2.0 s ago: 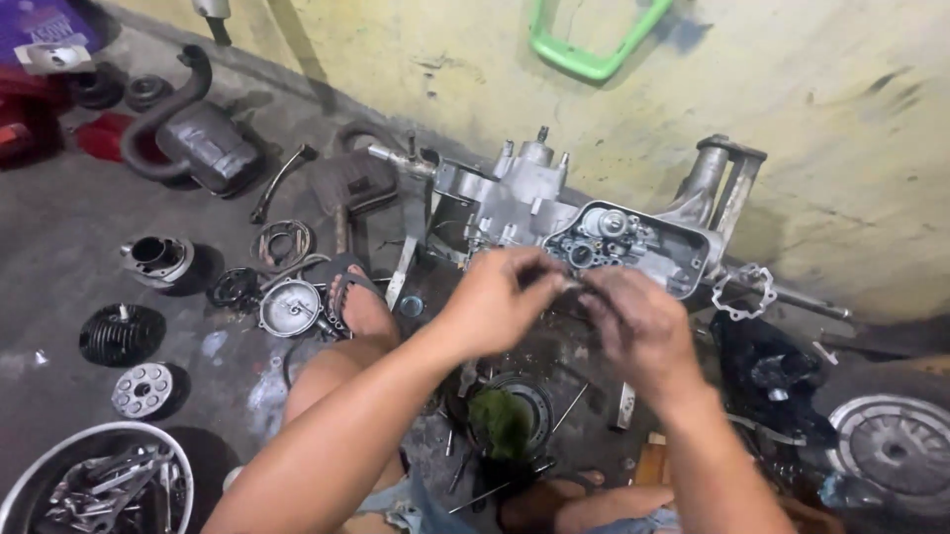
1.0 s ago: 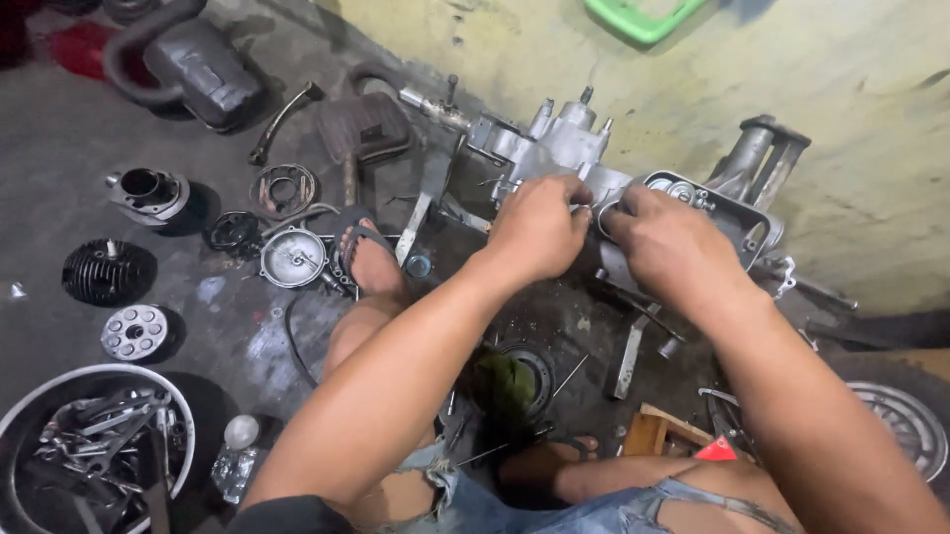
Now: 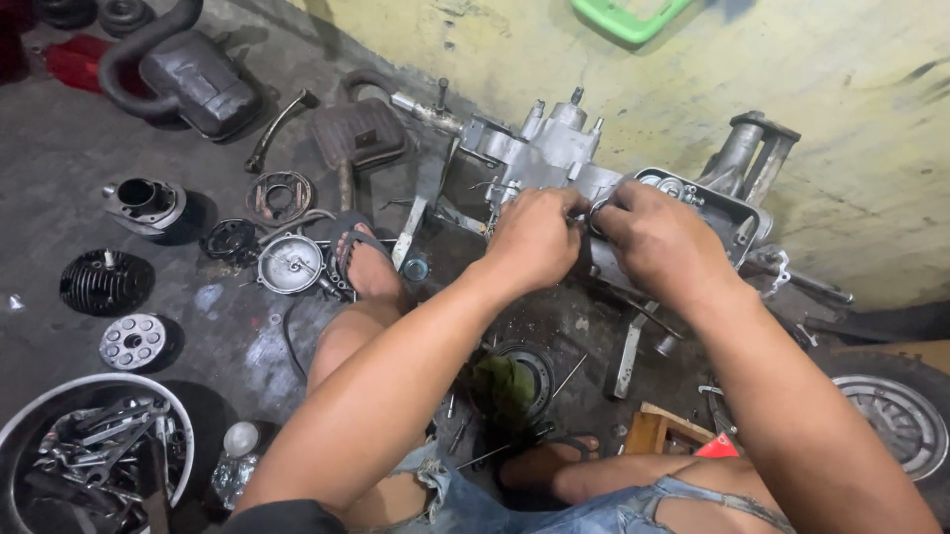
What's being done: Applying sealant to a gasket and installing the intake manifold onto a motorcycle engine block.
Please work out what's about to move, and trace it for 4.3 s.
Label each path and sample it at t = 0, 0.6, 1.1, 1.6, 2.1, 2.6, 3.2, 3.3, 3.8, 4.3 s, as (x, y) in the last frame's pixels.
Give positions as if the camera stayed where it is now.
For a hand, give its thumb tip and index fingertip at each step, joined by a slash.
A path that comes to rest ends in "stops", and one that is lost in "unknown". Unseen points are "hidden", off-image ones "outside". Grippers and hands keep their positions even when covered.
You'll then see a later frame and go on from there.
small metal bolt: (583, 217) (582, 216) (586, 220) (588, 219) (590, 218) (582, 219) (553, 306) hidden hidden hidden
left hand: (566, 230)/(580, 216) (569, 226)/(580, 214) (571, 226)/(581, 215) (584, 233)/(582, 213) (578, 236)/(581, 212) (585, 233)/(580, 215) (555, 331)/(561, 298) (517, 345)/(525, 312) (435, 384)/(433, 385) (446, 382)/(442, 383)
right hand: (609, 231)/(610, 232) (609, 233)/(611, 235) (618, 233)/(619, 230) (619, 214)/(615, 214) (621, 220)/(617, 211) (612, 195)/(606, 205) (570, 315)/(577, 308) (530, 340)/(535, 333) (442, 417)/(442, 419) (459, 403)/(461, 411)

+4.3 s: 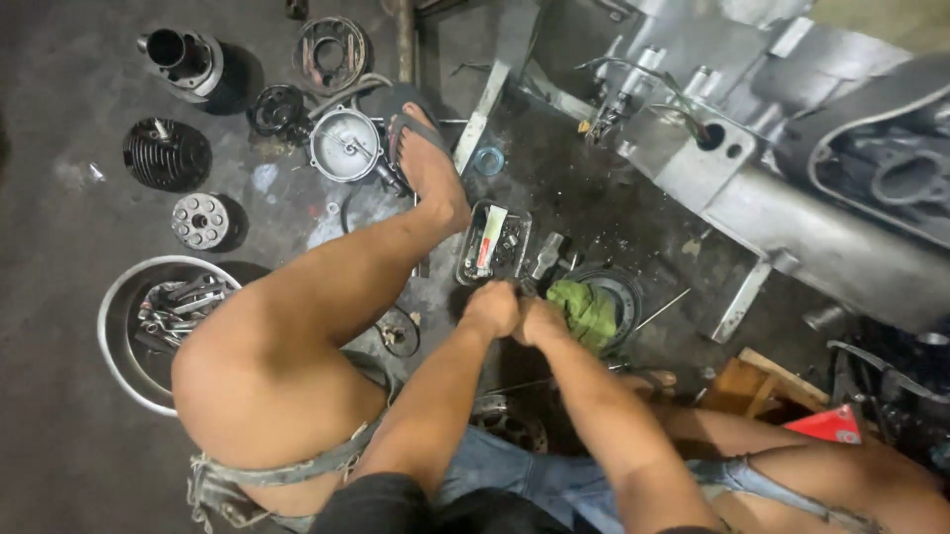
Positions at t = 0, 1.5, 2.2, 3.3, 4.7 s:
T-handle socket wrench: hidden outside outside outside (892, 130)
left hand: (509, 308)/(504, 306) (897, 209)/(915, 174) (859, 183)/(877, 156) (855, 188)/(849, 173) (868, 162)/(856, 156)
right hand: (522, 323)/(524, 330) outside outside outside (927, 160)/(936, 187)

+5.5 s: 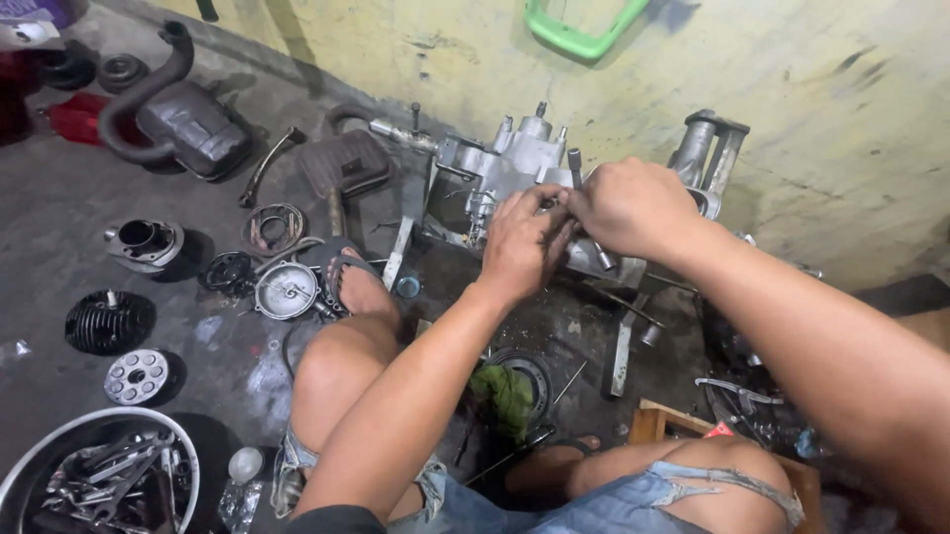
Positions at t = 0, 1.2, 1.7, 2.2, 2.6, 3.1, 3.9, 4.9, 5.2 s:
T-handle socket wrench: (582, 211) (559, 218) (588, 212) (563, 215) (564, 207) (561, 230) (609, 222) (622, 192) (608, 207)
left hand: (572, 227)/(571, 220) (569, 241)/(567, 232) (576, 226)/(577, 217) (566, 232)/(571, 214) (567, 236)/(562, 230) (563, 240)/(566, 229) (614, 226)/(614, 217) (612, 220)/(613, 200) (609, 229)/(618, 213)
right hand: (575, 209)/(599, 217) (583, 212)/(589, 210) (585, 211)/(612, 218) (580, 218)/(596, 227) (575, 227)/(579, 219) (580, 210)/(584, 210) (640, 207)/(632, 203) (638, 199)/(644, 209) (644, 209)/(638, 198)

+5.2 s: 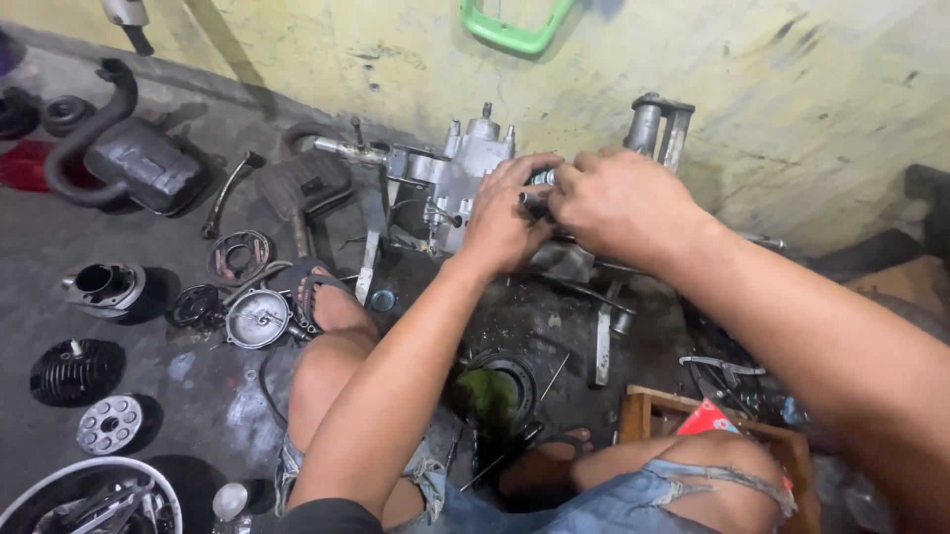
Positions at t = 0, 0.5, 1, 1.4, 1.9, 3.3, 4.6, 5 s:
T-handle socket wrench: (546, 203) (585, 198) (570, 216) (574, 209) (580, 200) (591, 214) (590, 206) (576, 207)
right hand: (579, 201)/(574, 191) (577, 183)/(593, 206) (591, 208)/(599, 205) (584, 209)/(580, 206) (586, 199)/(595, 209) (622, 219)/(610, 199) (617, 210)/(605, 188) (576, 203)/(600, 220)

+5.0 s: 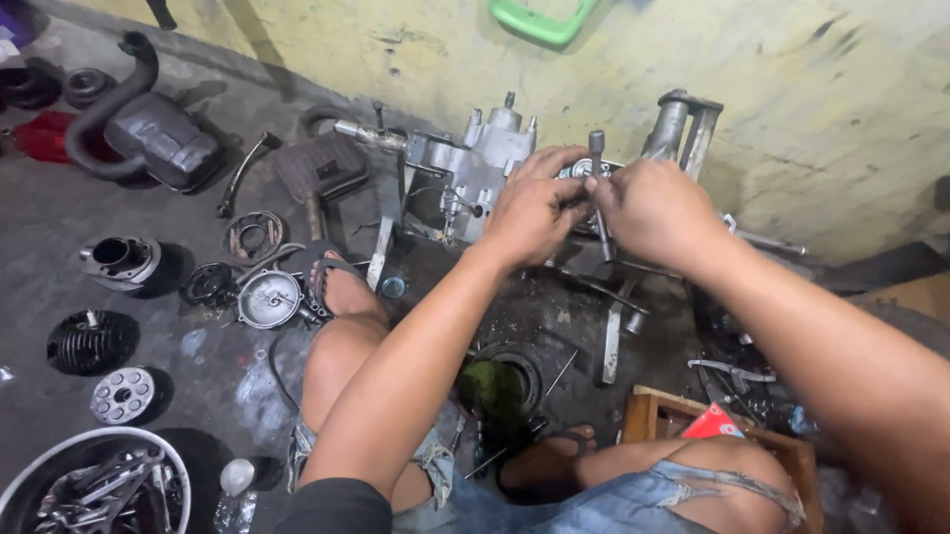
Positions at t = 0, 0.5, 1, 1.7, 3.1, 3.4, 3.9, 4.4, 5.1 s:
T-handle socket wrench: (600, 196) (595, 193) (590, 209) (592, 190) (608, 197) (620, 194) (605, 195) stops
right hand: (599, 191)/(622, 211) (609, 185)/(625, 193) (619, 204)/(628, 207) (600, 183)/(612, 181) (612, 184)/(634, 204) (628, 203)/(622, 199) (610, 195)/(608, 191) (606, 185)/(636, 207) (611, 184)/(628, 194)

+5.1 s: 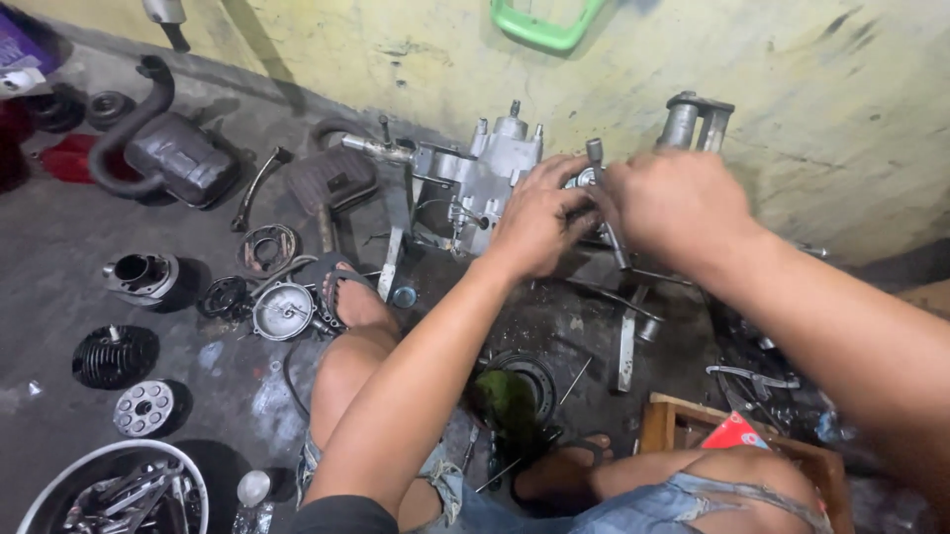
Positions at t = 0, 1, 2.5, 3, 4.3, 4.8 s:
right hand: (608, 191)/(626, 200) (614, 206)/(625, 207) (614, 198)/(620, 196) (615, 192)/(635, 208) (638, 210)/(630, 196) (595, 190)/(622, 214)

